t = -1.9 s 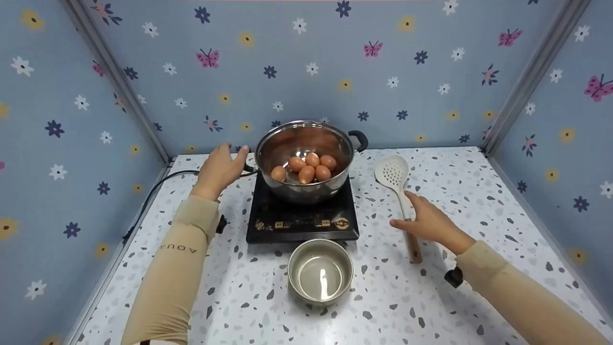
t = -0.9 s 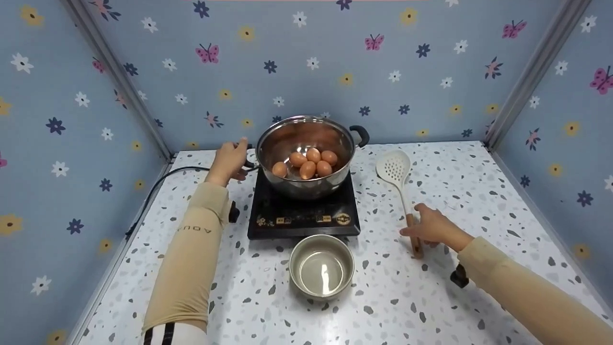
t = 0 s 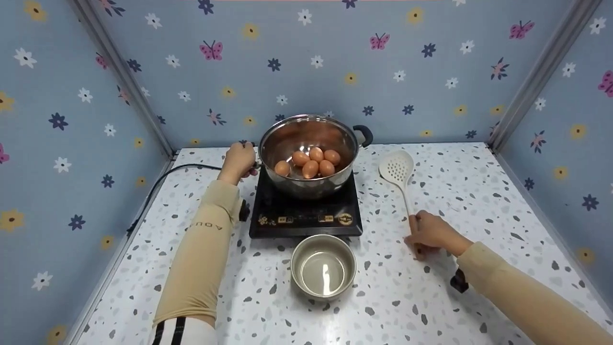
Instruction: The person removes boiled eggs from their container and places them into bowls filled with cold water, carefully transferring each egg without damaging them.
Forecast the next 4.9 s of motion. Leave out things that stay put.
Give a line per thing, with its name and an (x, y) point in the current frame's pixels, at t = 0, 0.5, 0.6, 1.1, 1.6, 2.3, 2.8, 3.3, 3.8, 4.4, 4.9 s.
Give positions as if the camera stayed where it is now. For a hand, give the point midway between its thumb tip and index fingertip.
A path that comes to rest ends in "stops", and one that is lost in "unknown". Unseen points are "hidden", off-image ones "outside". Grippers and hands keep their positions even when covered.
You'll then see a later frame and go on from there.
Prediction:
white slotted spoon with wooden handle: (403, 191) (403, 191) (403, 191) (404, 192) (405, 192) (405, 192) (404, 190) (408, 177) (411, 162) (408, 141) (397, 130)
right hand: (403, 227) (404, 226) (404, 225) (403, 219) (400, 217) (405, 215) (407, 216) (413, 204) (417, 191) (419, 174) (412, 162)

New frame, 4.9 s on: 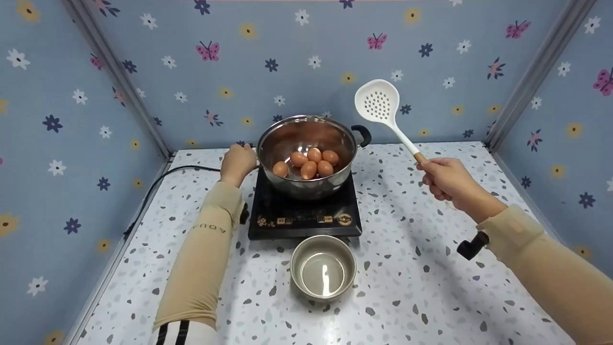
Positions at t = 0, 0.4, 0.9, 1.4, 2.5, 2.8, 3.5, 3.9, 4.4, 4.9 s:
white slotted spoon with wooden handle: (396, 129) (382, 125) (364, 125) (352, 131) (325, 146) (321, 146) (312, 148) (309, 150) (307, 159) (313, 164)
right hand: (411, 161) (402, 156) (390, 152) (383, 149) (355, 156) (350, 155) (339, 161) stops

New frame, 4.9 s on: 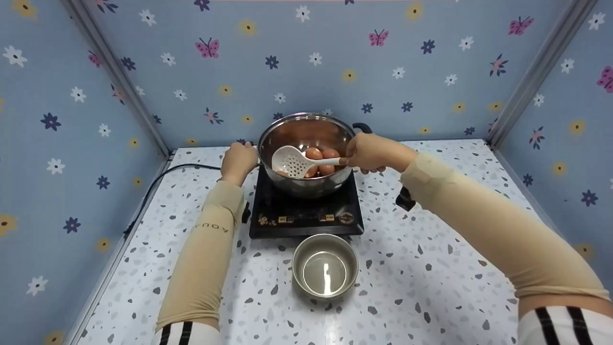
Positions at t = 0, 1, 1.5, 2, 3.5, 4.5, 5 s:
white slotted spoon with wooden handle: (314, 162) (314, 163) (323, 157) (332, 153) (353, 169) (360, 189) (365, 204)
brown egg: (282, 173) (280, 164) (292, 155) (300, 149) (319, 166) (326, 187) (332, 206)
right hand: (339, 162) (351, 158) (364, 154) (375, 154) (407, 168) (418, 187) (425, 198)

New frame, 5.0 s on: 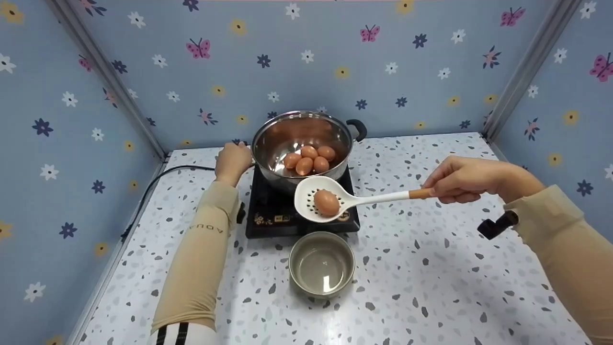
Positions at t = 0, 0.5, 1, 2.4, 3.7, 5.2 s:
white slotted spoon with wooden handle: (359, 200) (362, 220) (360, 246) (356, 252) (356, 230) (349, 195)
brown egg: (327, 203) (328, 228) (327, 262) (322, 277) (322, 284) (322, 284)
right hand: (419, 192) (417, 207) (415, 225) (404, 232) (408, 221) (409, 199)

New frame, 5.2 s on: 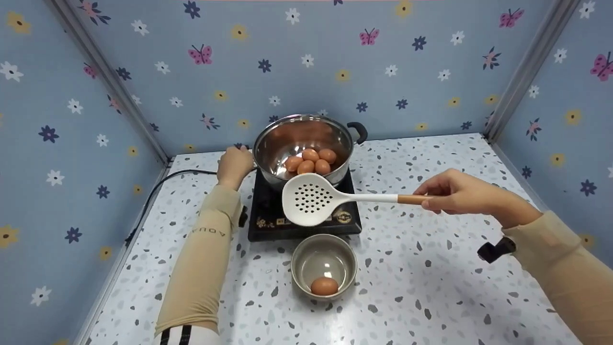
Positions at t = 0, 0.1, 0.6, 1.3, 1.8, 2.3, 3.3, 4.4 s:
white slotted spoon with wooden handle: (351, 197) (351, 192) (348, 173) (347, 154) (341, 140) (335, 132) (325, 130) (321, 134)
right hand: (411, 201) (411, 199) (407, 184) (404, 170) (395, 153) (381, 143) (362, 140) (352, 142)

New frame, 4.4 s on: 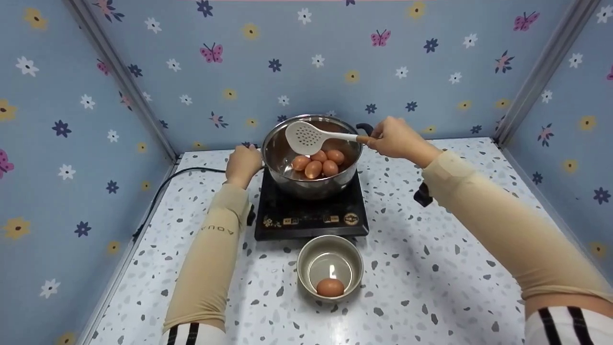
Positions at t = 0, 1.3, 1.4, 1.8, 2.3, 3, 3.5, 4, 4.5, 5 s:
white slotted spoon with wooden handle: (330, 135) (318, 145) (321, 144) (326, 142) (322, 151) (322, 166) (329, 146) (333, 151) (332, 166) (331, 171)
right hand: (361, 143) (353, 147) (354, 146) (359, 144) (355, 149) (363, 155) (363, 143) (366, 143) (372, 148) (371, 153)

